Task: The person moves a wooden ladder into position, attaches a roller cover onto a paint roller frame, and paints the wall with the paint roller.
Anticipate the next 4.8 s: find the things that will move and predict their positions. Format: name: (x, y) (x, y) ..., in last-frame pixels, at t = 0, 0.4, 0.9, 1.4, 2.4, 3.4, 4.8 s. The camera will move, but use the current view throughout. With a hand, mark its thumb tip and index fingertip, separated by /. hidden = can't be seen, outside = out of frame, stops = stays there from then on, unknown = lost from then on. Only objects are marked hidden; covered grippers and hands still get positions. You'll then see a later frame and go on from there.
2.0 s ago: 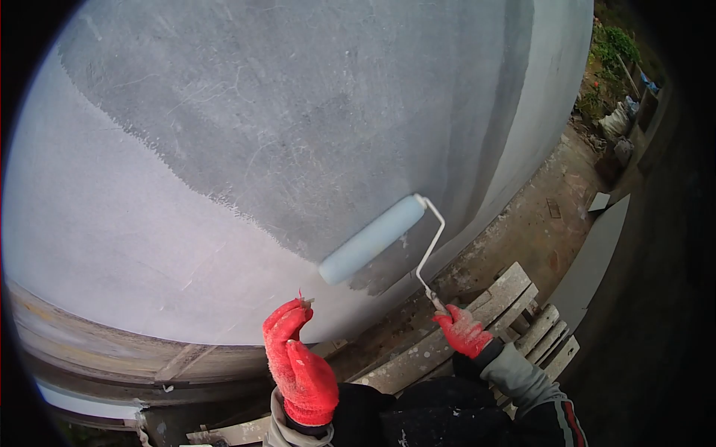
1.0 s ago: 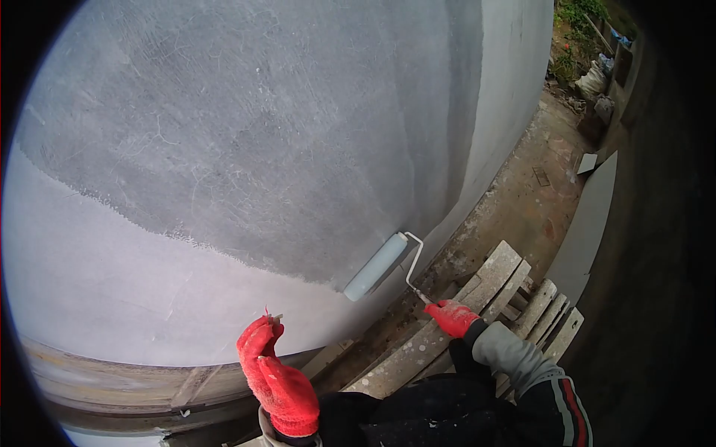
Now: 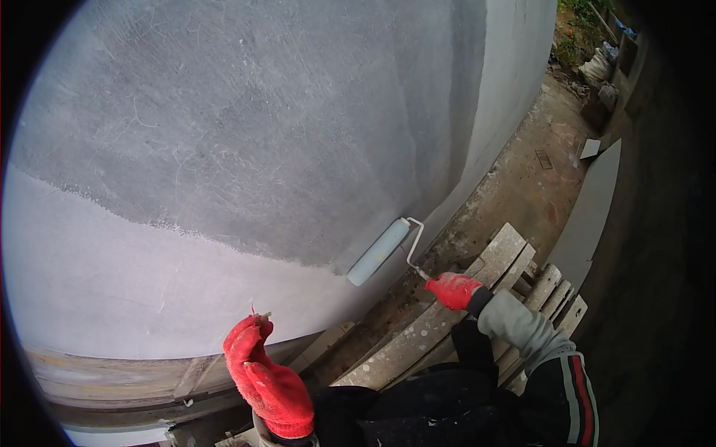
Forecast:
paint roller with light blue cover: (378, 251) (394, 258) (380, 248) (362, 230) (357, 190) (373, 155) (368, 145)
small cigarette stub: (265, 315) (272, 308) (277, 305) (272, 312) (260, 330) (268, 326) (283, 311)
left hand: (252, 365)/(253, 326) (263, 349)/(258, 321) (264, 345)/(263, 318) (262, 358)/(258, 327) (253, 376)/(258, 338) (260, 366)/(265, 331) (276, 356)/(274, 322)
right hand: (431, 289)/(436, 294) (426, 280)/(424, 277) (433, 294)/(428, 288) (444, 299)/(446, 305) (449, 271)/(452, 263) (464, 233)/(465, 239) (473, 228)/(475, 228)

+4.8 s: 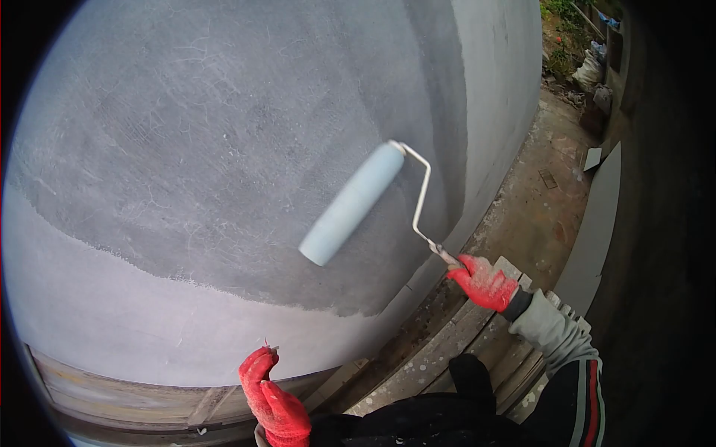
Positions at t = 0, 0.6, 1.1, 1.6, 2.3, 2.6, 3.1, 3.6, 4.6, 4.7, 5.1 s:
paint roller with light blue cover: (352, 202) (411, 271) (412, 272) (350, 193) (368, 232) (346, 34) (381, 213) (352, 24) (370, 131) (395, 159) (426, 207)
small cigarette stub: (274, 349) (288, 334) (287, 334) (273, 351) (252, 388) (246, 396) hidden hidden (313, 242) (315, 248) (348, 258)
left hand: (267, 382)/(268, 357) (279, 369)/(278, 344) (278, 368)/(276, 342) (264, 389)/(267, 359) (250, 421)/(250, 393) (248, 425)/(244, 400) (259, 412)/(263, 387) (304, 336)/(301, 315) (316, 274)/(308, 258) (317, 280)/(310, 261) (346, 287)/(341, 273)
right hand: (452, 271)/(457, 270) (438, 287)/(443, 288) (436, 290)/(442, 290) (471, 273)/(471, 283) (437, 301)/(439, 311) (455, 171)/(457, 194) (451, 277)/(454, 287) (461, 128)/(460, 140) (476, 191)/(478, 182) (483, 212)/(485, 205) (487, 244)/(495, 248)

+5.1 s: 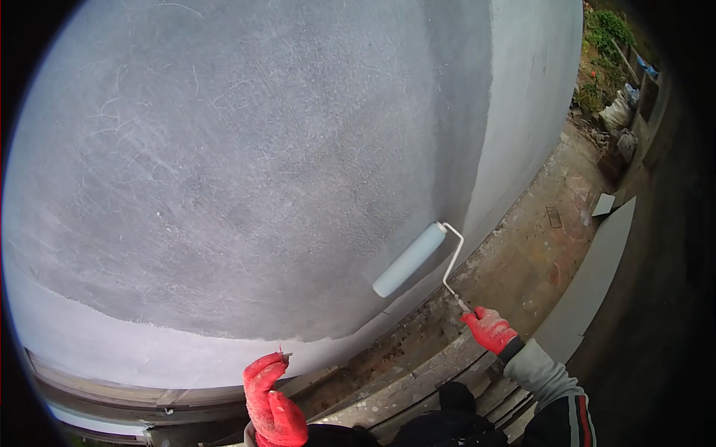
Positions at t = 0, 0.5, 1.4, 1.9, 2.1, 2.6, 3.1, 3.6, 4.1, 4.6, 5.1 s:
paint roller with light blue cover: (409, 259) (346, 200) (414, 289) (381, 223) (314, 66) (342, 30) hidden (306, 27) outside (358, 250) (226, 97)
left hand: (276, 392)/(281, 365) (265, 404)/(268, 374) (289, 389)/(294, 362) (292, 389)/(298, 368) (281, 402)/(285, 382) (322, 439)/(329, 419) (395, 425)/(403, 411) (371, 443)/(373, 435) outside/(403, 443) outside outside
right hand: (465, 316)/(473, 318) (450, 313)/(457, 300) (428, 305)/(431, 306) (494, 319)/(491, 331) (513, 277)/(499, 289) (484, 218)/(475, 237) (498, 14)/(494, 65) (459, 211)/(460, 228) (441, 199)/(440, 210) (427, 336)/(437, 335) (414, 290)/(415, 293)

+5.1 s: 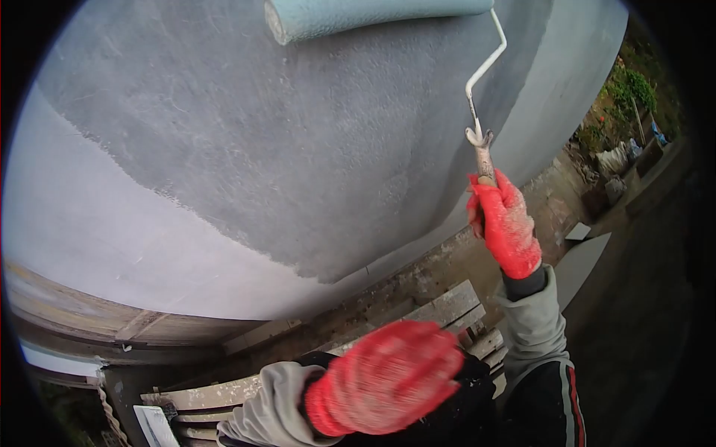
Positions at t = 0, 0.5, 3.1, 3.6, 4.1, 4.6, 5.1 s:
paint roller with light blue cover: (378, 9) (413, 248) hidden hidden hidden hidden hidden
left hand: (435, 382)/(449, 353) (309, 333)/(287, 296) unknown
right hand: (479, 192)/(472, 200) (468, 275)/(463, 273) unknown

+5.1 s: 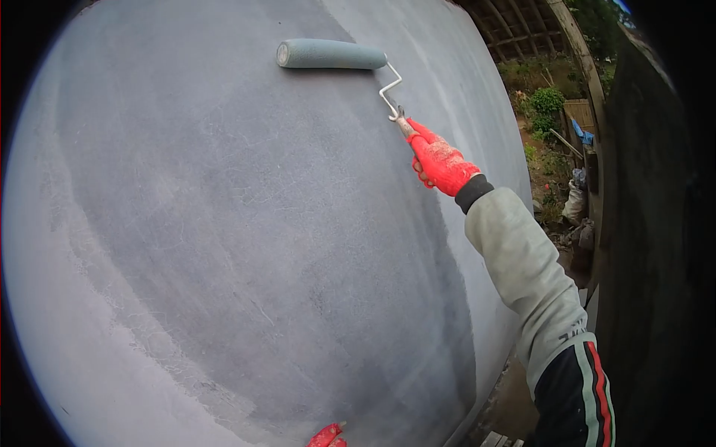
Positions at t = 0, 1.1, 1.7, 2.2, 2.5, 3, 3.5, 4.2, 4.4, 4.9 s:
paint roller with light blue cover: (332, 55) (423, 279) (434, 292) (413, 229) (443, 328) (440, 301) (432, 293) (450, 343) (452, 328) (456, 353)
small cigarette stub: (342, 424) hidden hidden hidden hidden (450, 385) (475, 390) (475, 409) (476, 410) hidden
left hand: outside/(339, 435) (385, 427)/(382, 410) (413, 415)/(411, 399) (437, 388)/(434, 375) (431, 396)/(429, 383) (449, 400)/(451, 388) (473, 403)/(475, 392) (476, 417)/(475, 412) (477, 418)/(476, 413) (483, 418)/(484, 412)
right hand: (416, 146)/(408, 144) (474, 323)/(473, 329) (481, 329)/(483, 333) (471, 286)/(472, 291) (488, 355)/(491, 358) (485, 336)/(487, 338) (481, 336)/(483, 335) (480, 372)/(480, 372) (475, 353)/(475, 350) (483, 378)/(486, 378)

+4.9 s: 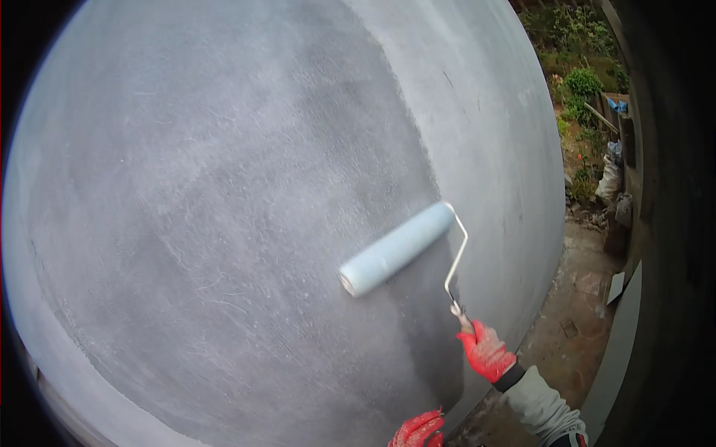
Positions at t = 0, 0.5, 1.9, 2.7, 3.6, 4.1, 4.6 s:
paint roller with light blue cover: (398, 248) (335, 111) (377, 194) (393, 268) (419, 337) (435, 380) (434, 383)
small cigarette stub: hidden hidden (439, 416) (424, 414) (407, 409) (411, 412) (406, 415)
left hand: (436, 434)/(439, 420) (437, 429)/(439, 415) (429, 440)/(435, 424) (413, 431)/(419, 417) (402, 421)/(400, 411) (405, 422)/(401, 413) (399, 423)/(395, 413)
right hand: (461, 329)/(469, 331) (426, 234)/(436, 233) (450, 304)/(456, 299) (459, 344)/(467, 343) (472, 383)/(480, 381) (483, 413)/(491, 411) (480, 414)/(487, 413)

